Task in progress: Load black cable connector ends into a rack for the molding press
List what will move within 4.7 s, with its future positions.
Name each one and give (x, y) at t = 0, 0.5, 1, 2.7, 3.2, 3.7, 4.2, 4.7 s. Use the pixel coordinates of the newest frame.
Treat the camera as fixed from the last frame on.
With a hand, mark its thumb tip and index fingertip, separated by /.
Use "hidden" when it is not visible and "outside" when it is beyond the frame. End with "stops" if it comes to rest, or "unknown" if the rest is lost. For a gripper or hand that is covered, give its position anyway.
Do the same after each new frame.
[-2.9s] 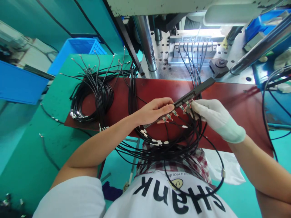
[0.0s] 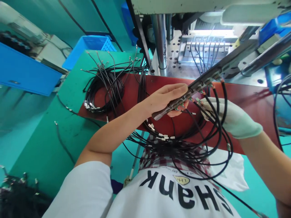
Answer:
dark metal rack bar: (202, 81) (173, 80) (186, 86) (180, 88) (188, 90) (183, 93) (183, 97) (182, 98)
black cable with connector: (225, 145) (224, 139) hidden hidden hidden hidden hidden hidden
black cable with connector: hidden hidden (230, 162) (224, 137) hidden hidden hidden hidden
black cable with connector: hidden hidden hidden hidden (227, 161) (208, 172) (209, 169) (206, 172)
set of black cables with metal connectors: (182, 151) (176, 147) (178, 148) (180, 150) (178, 149) (172, 148) stops
left hand: (190, 85)/(187, 100) (172, 78)/(171, 89) (182, 87)/(181, 96) (179, 91)/(173, 97) (188, 92)/(181, 100) (184, 93)/(179, 103) (186, 96)/(178, 106) (184, 97)/(179, 107)

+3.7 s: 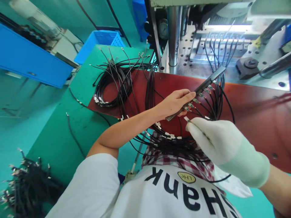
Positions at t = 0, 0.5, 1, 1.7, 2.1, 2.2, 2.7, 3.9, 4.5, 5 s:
black cable with connector: (223, 179) (223, 175) (218, 178) (217, 177) (218, 176) (223, 177) (234, 166) (227, 168) (223, 169) (223, 170)
left hand: (199, 93)/(192, 103) (200, 96)/(190, 106) (199, 97)/(191, 107) (199, 97)/(189, 107) (200, 98)/(190, 106) (199, 99)/(190, 106) (203, 96)/(194, 103) (205, 97)/(194, 104) (202, 97)/(192, 105) (200, 97)/(192, 105)
right hand: (189, 127)/(200, 135) (186, 121)/(192, 135) (188, 124)/(191, 121) (188, 124)/(195, 129) (185, 123)/(189, 125) (188, 122)/(192, 119) (224, 91)/(223, 88) (200, 108)/(203, 108) (192, 114)/(195, 116) (190, 116)/(193, 115)

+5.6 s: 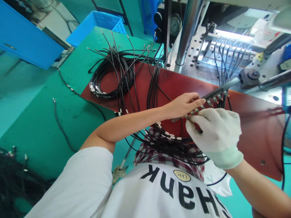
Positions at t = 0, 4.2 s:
set of black cables with metal connectors: (181, 150) (185, 164)
left hand: (209, 100)/(199, 108) (172, 71)/(167, 60)

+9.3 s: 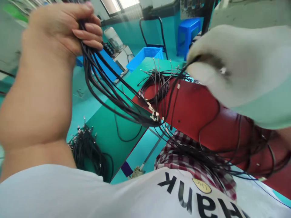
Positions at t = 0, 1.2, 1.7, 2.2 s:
bundle of black cables with white labels: (118, 100) (88, 122) hidden hidden
left hand: (105, 26)/(114, 42) (88, 67)/(76, 75) unknown
right hand: (191, 67)/(189, 64) (152, 142)/(132, 140) unknown

